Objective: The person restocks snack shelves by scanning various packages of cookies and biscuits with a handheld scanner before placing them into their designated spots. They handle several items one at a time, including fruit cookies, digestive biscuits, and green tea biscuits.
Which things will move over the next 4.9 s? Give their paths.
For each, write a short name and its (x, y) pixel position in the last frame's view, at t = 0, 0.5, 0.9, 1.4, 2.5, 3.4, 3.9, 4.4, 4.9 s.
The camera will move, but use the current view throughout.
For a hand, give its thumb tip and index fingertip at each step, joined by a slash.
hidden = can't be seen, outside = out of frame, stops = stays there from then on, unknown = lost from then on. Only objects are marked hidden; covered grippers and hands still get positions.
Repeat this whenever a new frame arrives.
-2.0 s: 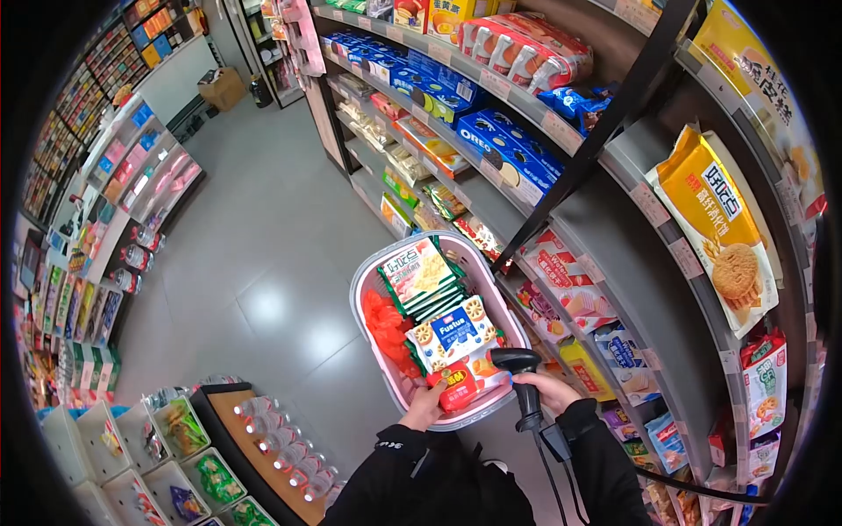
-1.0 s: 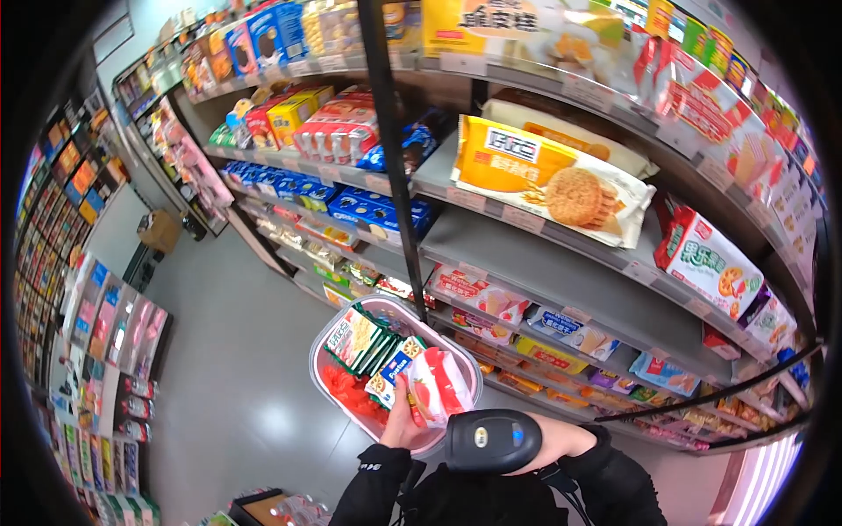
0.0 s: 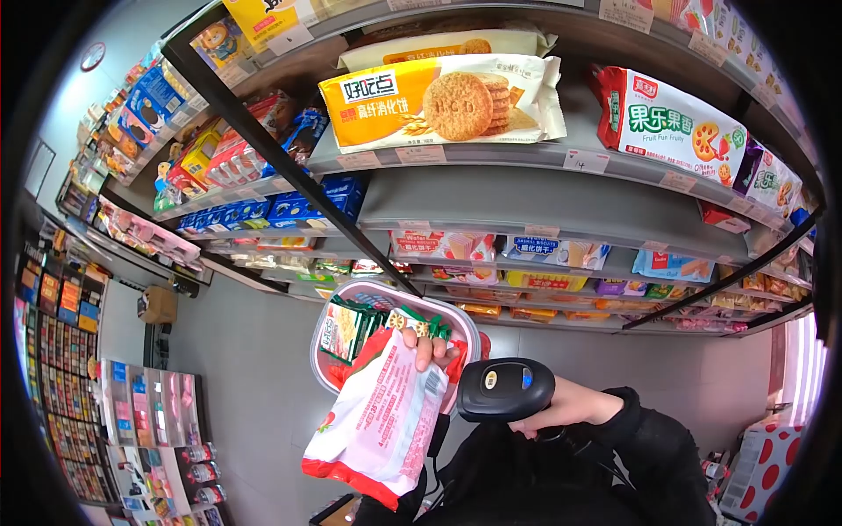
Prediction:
black handheld barcode scanner: (505, 391) (520, 394) (566, 393) (670, 381) (766, 339) (765, 255) (762, 252) (765, 309) (743, 336)
red and white strawberry cookie pack: (379, 416) (389, 420) (421, 420) (533, 423) (689, 296) hidden hidden hidden (723, 216)
left hand: (390, 367)/(409, 346) (397, 373)/(421, 352) (442, 370)/(469, 350) (585, 370)/(608, 352) (699, 295)/(694, 294) (732, 167)/(730, 171) (712, 174)/(708, 175) (712, 203)/(705, 198) (673, 320)/(669, 313)
right hand: (515, 429)/(506, 416) (529, 433)/(519, 422) (573, 432)/(561, 421) (679, 416)/(670, 411) (763, 362)/(760, 331) (763, 264)/(761, 244) (759, 261)/(756, 243) (762, 326)/(762, 300) (740, 356)/(734, 336)

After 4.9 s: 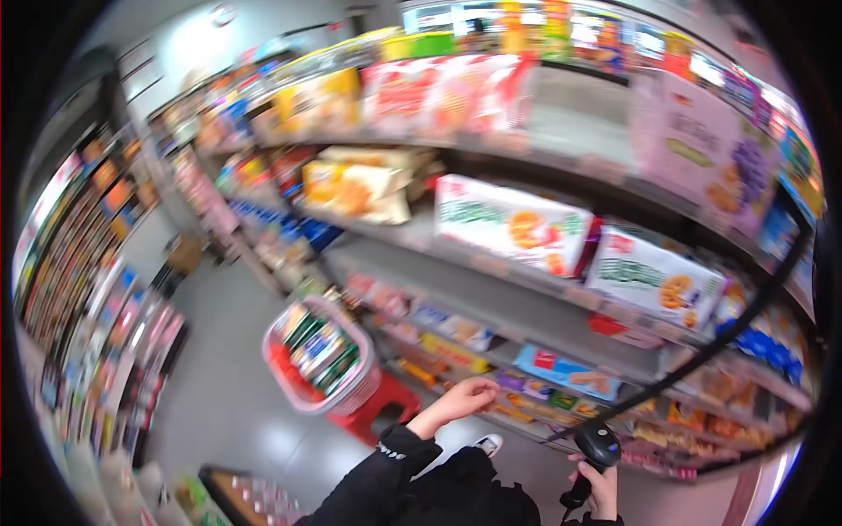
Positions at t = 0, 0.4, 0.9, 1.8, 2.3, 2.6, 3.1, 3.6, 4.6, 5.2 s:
black handheld barcode scanner: (595, 448) (528, 448) (428, 393) (361, 345) (369, 349) (370, 349) (346, 320) (325, 321) (407, 391) (456, 434)
red and white strawberry cookie pack: hidden hidden (330, 366) (357, 371) (361, 371) (354, 369) (299, 333) (300, 338) (320, 348) (360, 385)
left hand: (492, 393)/(499, 390) (393, 425)/(399, 421) (331, 386)/(339, 386) (353, 381)/(352, 368) (358, 380)/(355, 362) (349, 379)/(347, 362) (285, 344)/(289, 335) (272, 331)/(292, 330) (343, 331)/(365, 329) (389, 362)/(412, 359)
right hand: (580, 466)/(585, 446) (518, 468)/(517, 449) (418, 410)/(421, 398) (351, 357)/(356, 355) (358, 362)/(363, 359) (360, 360)/(364, 358) (338, 332)/(343, 327) (313, 346)/(314, 318) (392, 416)/(398, 408) (440, 462)/(443, 451)

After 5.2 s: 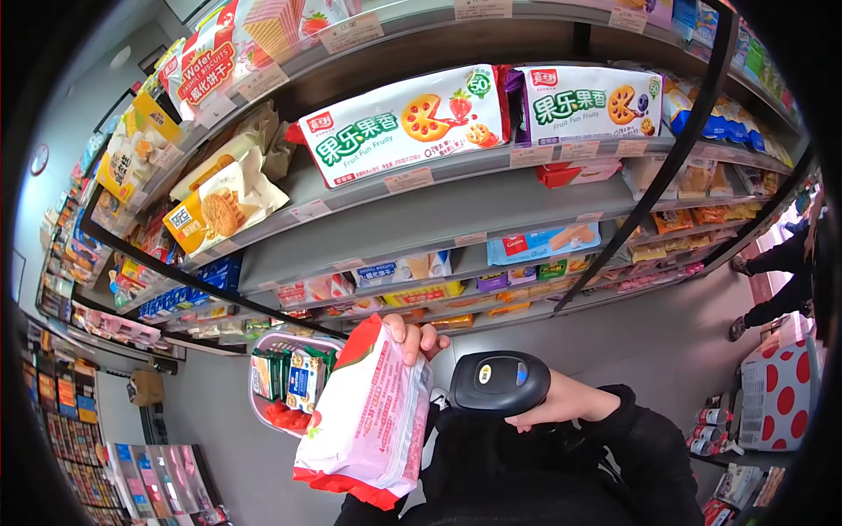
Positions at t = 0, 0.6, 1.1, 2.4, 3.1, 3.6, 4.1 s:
black handheld barcode scanner: (500, 383) (625, 359) (664, 270) (658, 225) (535, 341) (410, 360) hidden
red and white strawberry cookie pack: (367, 413) (499, 331) (582, 260) (585, 187) stops
left hand: (376, 363)/(397, 341) (446, 302)/(469, 301) (541, 258)/(535, 241) (539, 230)/(516, 198) (414, 384)/(415, 372) (306, 407)/(308, 396) (302, 401)/(305, 391)
right hand: (508, 422)/(501, 408) (612, 398)/(595, 341) (662, 299)/(651, 274) (660, 245)/(643, 225) (538, 371)/(526, 361) (412, 386)/(408, 378) unknown

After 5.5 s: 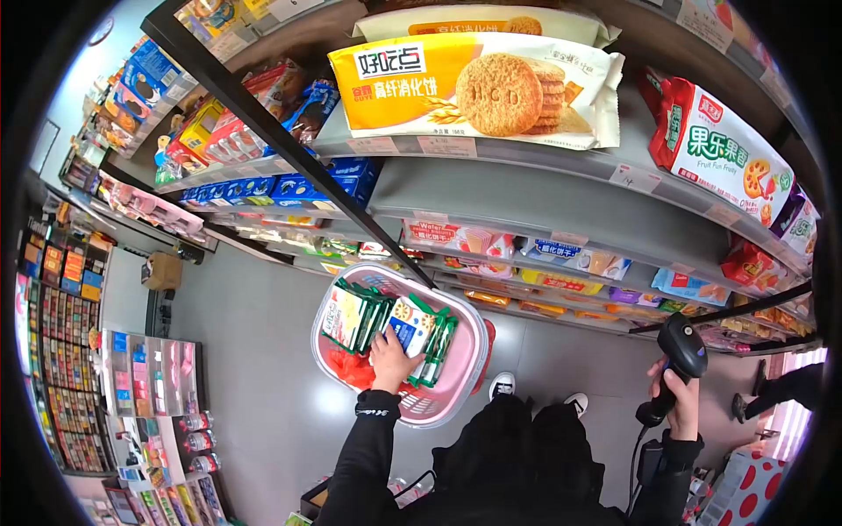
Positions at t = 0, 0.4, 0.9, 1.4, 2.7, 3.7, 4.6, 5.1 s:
black handheld barcode scanner: (680, 352) (668, 348) (632, 347) (684, 396) (750, 370) (767, 352) (750, 305) (749, 296)
blue and white Fustua cookie pack: (409, 327) (406, 323) (490, 359) (591, 352) (702, 356) (703, 352) (721, 257) (718, 260)
left hand: (421, 358)/(386, 325) (414, 349)/(384, 316) (450, 386)/(482, 351) (586, 355)/(593, 344) (728, 364)/(708, 341) (725, 375)/(716, 326) (716, 258)/(731, 237) (724, 254)/(724, 241)
right hand: (668, 372)/(663, 360) (654, 372)/(650, 360) (617, 389)/(608, 343) (673, 434)/(676, 389) (741, 398)/(740, 378) (761, 376)/(756, 345) (740, 331)/(742, 297) (742, 320)/(744, 285)

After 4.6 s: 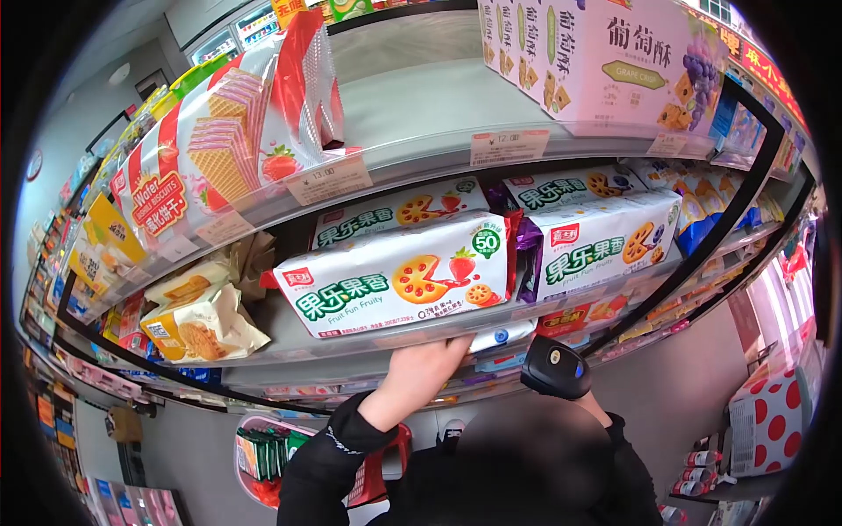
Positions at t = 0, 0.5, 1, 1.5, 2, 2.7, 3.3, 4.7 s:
black handheld barcode scanner: (555, 368) (547, 362) (560, 365) (576, 422) (507, 463) (376, 478) (364, 476) (359, 484)
blue and white Fustua cookie pack: (497, 337) (502, 337) (501, 338) (478, 336) stops
green scallion biscuit pack: (295, 447) (295, 447) (295, 447) (295, 447) (295, 447) (312, 456) (308, 460) (337, 476)
left hand: (457, 358)/(468, 329) (475, 346)/(472, 332) (476, 359)/(471, 329) (445, 467)/(444, 449) (371, 521)/(364, 510) (313, 475)/(282, 459) (298, 474)/(277, 452) (284, 482)/(306, 471)
right hand: (541, 405)/(543, 364) (536, 396)/(540, 351) (551, 402)/(551, 360) (572, 449)/(560, 432) (510, 487)/(500, 477) (373, 501)/(375, 487) (358, 499)/(361, 486) (376, 514)/(368, 494)

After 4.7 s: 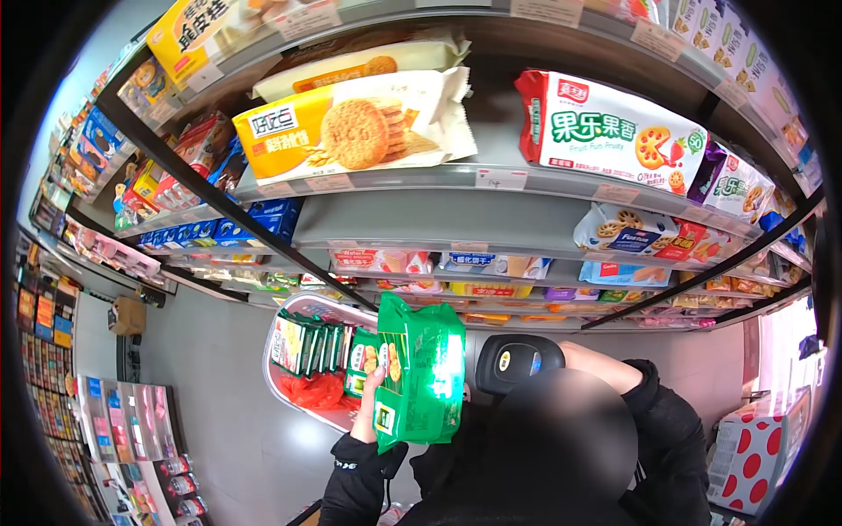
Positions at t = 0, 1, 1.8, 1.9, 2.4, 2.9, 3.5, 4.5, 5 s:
black handheld barcode scanner: (518, 363) (588, 345) (590, 344) (590, 345) (571, 344) (578, 351) (585, 345) (562, 347) (550, 366)
green scallion biscuit pack: (420, 372) (478, 361) (474, 359) (474, 359) (475, 360) (467, 361) (480, 352) (467, 333) (485, 331)
left hand: (379, 369)/(404, 356) (451, 357)/(470, 345) (449, 353)/(466, 343) (448, 353)/(465, 343) (451, 355)/(468, 344) (444, 356)/(462, 343) (469, 346)/(478, 332) (460, 334)/(463, 315) (459, 334)/(458, 293)
right hand: (538, 401)/(526, 377) (607, 378)/(592, 354) (613, 377)/(596, 351) (613, 377)/(596, 351) (596, 376)/(583, 356) (601, 387)/(585, 360) (589, 387)/(576, 349) (547, 381)/(539, 353) (534, 403)/(531, 367)

